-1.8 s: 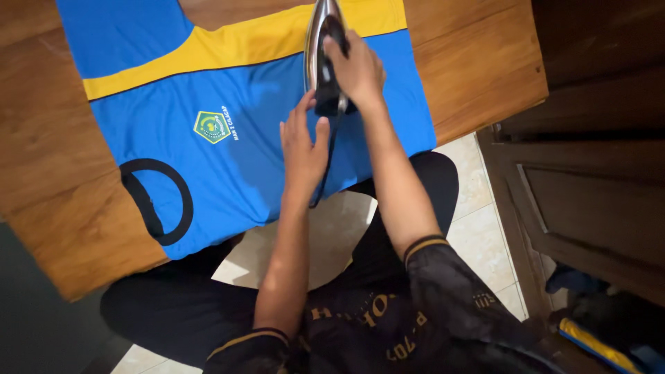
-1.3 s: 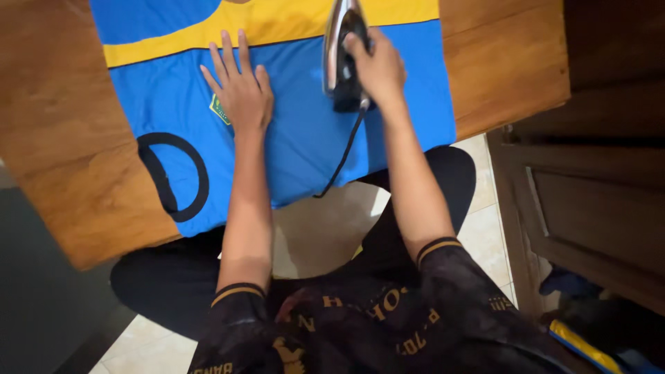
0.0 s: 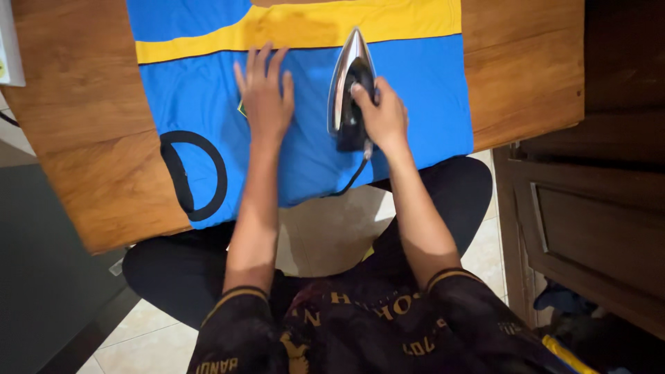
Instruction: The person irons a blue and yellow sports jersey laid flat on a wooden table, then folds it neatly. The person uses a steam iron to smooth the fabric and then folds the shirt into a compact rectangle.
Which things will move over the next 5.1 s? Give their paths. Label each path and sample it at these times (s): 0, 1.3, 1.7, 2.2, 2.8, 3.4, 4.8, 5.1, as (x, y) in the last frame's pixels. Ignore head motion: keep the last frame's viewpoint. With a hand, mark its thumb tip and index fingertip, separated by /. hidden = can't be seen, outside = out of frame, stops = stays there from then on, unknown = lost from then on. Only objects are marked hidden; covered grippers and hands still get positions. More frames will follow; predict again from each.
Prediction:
black and silver iron: (352, 91) (294, 74) (273, 57) (261, 74) (216, 108) (199, 86) (152, 73) (185, 94)
blue and yellow jersey: (303, 109) (303, 109) (303, 109) (303, 109) (303, 109) (303, 109) (282, 113) (301, 137)
left hand: (287, 77)/(282, 49) (295, 88)/(291, 70) (281, 68)/(279, 50) (257, 70)/(242, 47) (183, 111)/(159, 87) (174, 113)/(166, 85) (199, 107)/(169, 82) (218, 128)/(203, 101)
right hand: (356, 86)/(369, 91) (296, 82)/(304, 65) (284, 67)/(284, 43) (262, 86)/(271, 72) (215, 108)/(230, 98) (192, 88)/(202, 70) (225, 98)/(218, 72) (253, 145)/(244, 116)

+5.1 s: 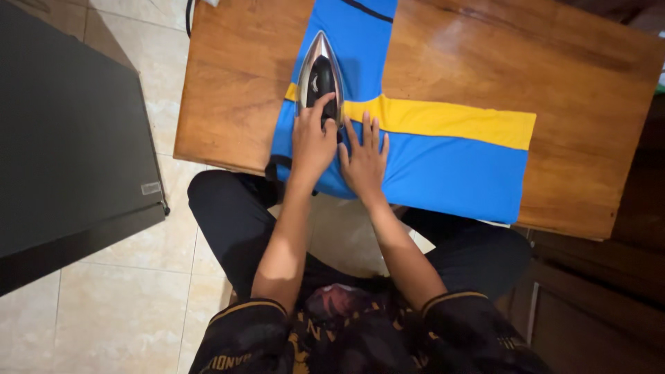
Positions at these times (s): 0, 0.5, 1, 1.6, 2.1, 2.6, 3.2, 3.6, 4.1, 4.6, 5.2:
black and silver iron: (321, 83) (331, 94) (350, 75) (348, 87) (350, 88) (340, 101) (359, 94) (367, 72) (372, 79) (376, 81) (371, 95)
blue and yellow jersey: (403, 158) (406, 172) (406, 172) (405, 170) (362, 168) (355, 169) (348, 164) (354, 149) (340, 111) (356, 154) (356, 154)
left hand: (330, 122)/(332, 95) (343, 136)/(333, 104) (327, 93)/(333, 68) (315, 135)/(317, 90) (335, 99)/(329, 66) (327, 108)/(311, 81) (347, 104)/(340, 82) (342, 114)/(329, 88) (351, 139)/(337, 117) (354, 111)/(344, 87) (354, 112)/(353, 94)
right hand: (341, 148)/(347, 121) (344, 97)/(349, 103) (356, 58)/(367, 68) (354, 79)/(364, 83) (354, 83)/(363, 83) (342, 98)/(354, 91) (363, 85)/(374, 84) (372, 61)/(380, 65) (376, 68)/(388, 69) (379, 68)/(390, 68) (374, 84)/(385, 82)

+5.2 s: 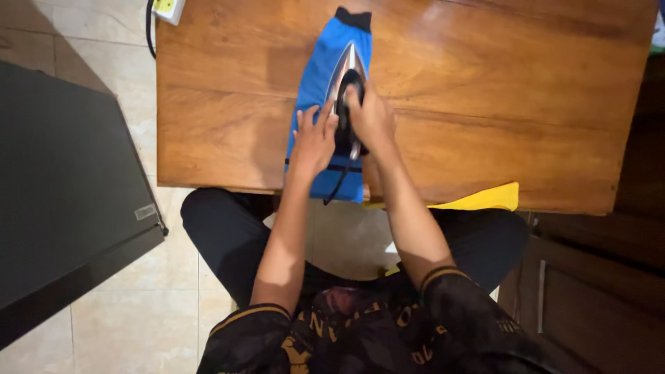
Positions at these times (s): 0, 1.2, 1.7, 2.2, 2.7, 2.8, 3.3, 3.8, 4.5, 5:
black and silver iron: (350, 98) (323, 90) (319, 103) (305, 107) (313, 112) (316, 106) (301, 77) (254, 94) (284, 111) (284, 111)
left hand: (335, 117)/(332, 99) (315, 131)/(310, 108) (314, 129)/(306, 105) (307, 129)/(303, 105) (298, 126)/(299, 105) (298, 128)/(297, 107) (300, 129)/(289, 108) (272, 114)/(258, 105) (341, 188)/(344, 149) (336, 100)/(338, 83)
right hand: (351, 87)/(363, 83) (323, 84)/(336, 85) (315, 97)/(330, 97) (306, 106)/(321, 106) (311, 109)/(325, 110) (318, 101)/(330, 102) (306, 94)/(313, 86) (271, 134)/(272, 112) (331, 112)/(332, 107) (338, 58)/(337, 46)

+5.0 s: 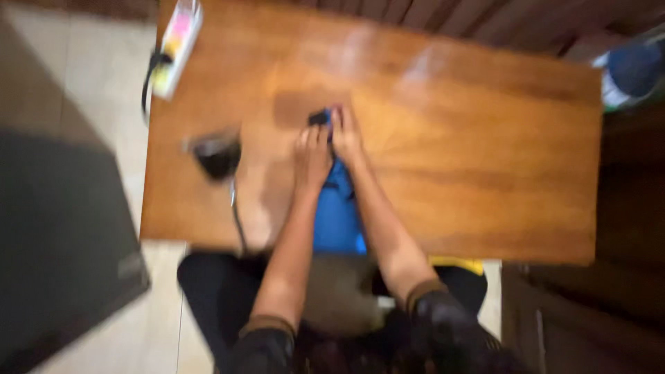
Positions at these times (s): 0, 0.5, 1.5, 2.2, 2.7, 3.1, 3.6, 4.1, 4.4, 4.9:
blue and yellow jersey: (336, 208) (338, 165) (421, 129) (459, 180) (451, 136) (478, 31) (457, 44) (414, 117) (452, 90) outside
left hand: (328, 145)/(330, 131) (325, 85)/(320, 85) (427, 62)/(429, 43) (419, 175)/(413, 154) (378, 89)/(373, 69) outside (377, 42)/(373, 17) (380, 133)/(370, 115) (412, 30)/outside (401, 24)/(407, 3)
right hand: (331, 110)/(330, 100) (357, 168)/(370, 167) (429, 109)/(434, 80) (518, 132)/(525, 133) (510, 119)/(507, 109) (576, 30)/(582, 14) (554, 70)/(551, 52) (467, 126)/(463, 119) (501, 40)/(499, 34) (569, 29)/(569, 18)

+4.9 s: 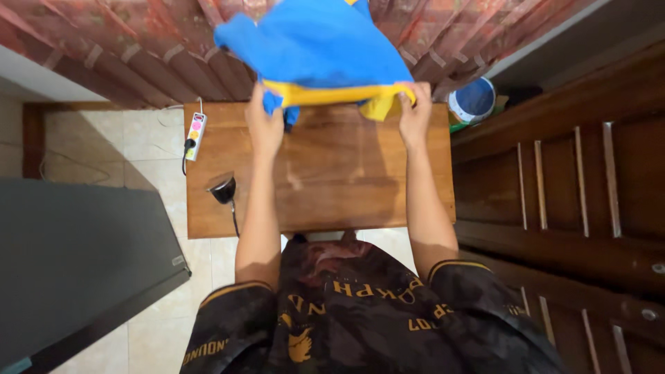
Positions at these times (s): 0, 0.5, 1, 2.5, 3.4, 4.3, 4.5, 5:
blue and yellow jersey: (322, 57) (314, 141) (304, 149) (329, 160) (333, 167) (331, 161) (333, 162) (327, 165)
left hand: (275, 103)/(274, 90) (278, 177)/(280, 165) (308, 179)/(312, 168) (319, 241)/(310, 219) (299, 176)/(289, 159) (284, 196)/(266, 200) (283, 193)/(276, 196) (276, 189)/(275, 178)
right hand: (400, 92)/(398, 85) (378, 154)/(373, 150) (322, 195)/(320, 166) (370, 214)/(372, 195) (367, 172)/(377, 157) (310, 194)/(309, 178) (300, 199)/(299, 181) (286, 200)/(291, 189)

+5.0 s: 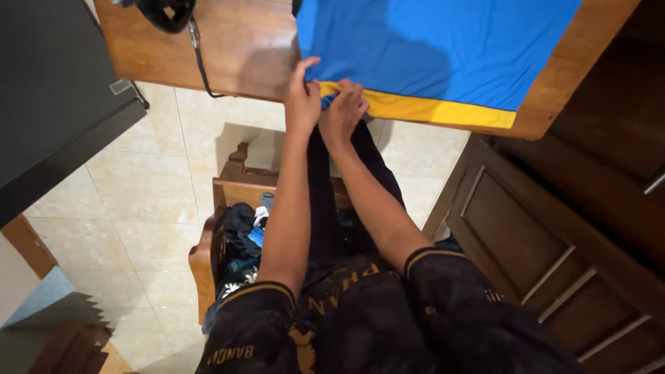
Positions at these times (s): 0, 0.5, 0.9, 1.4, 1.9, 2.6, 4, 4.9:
blue and yellow jersey: (426, 52) (406, 71) (413, 87) (392, 82) (384, 86) (384, 73) (361, 62) (406, 32)
left hand: (314, 80)/(316, 57) (304, 93)/(308, 86) (322, 67)/(299, 47) (367, 118)/(372, 104) (362, 134)/(356, 122) (416, 106)/(421, 67) (388, 131)/(403, 114) (420, 38)/(416, 1)
right hand: (326, 96)/(341, 81) (420, 126)/(423, 114) (516, 134)/(514, 125) (508, 104)/(503, 103) unknown

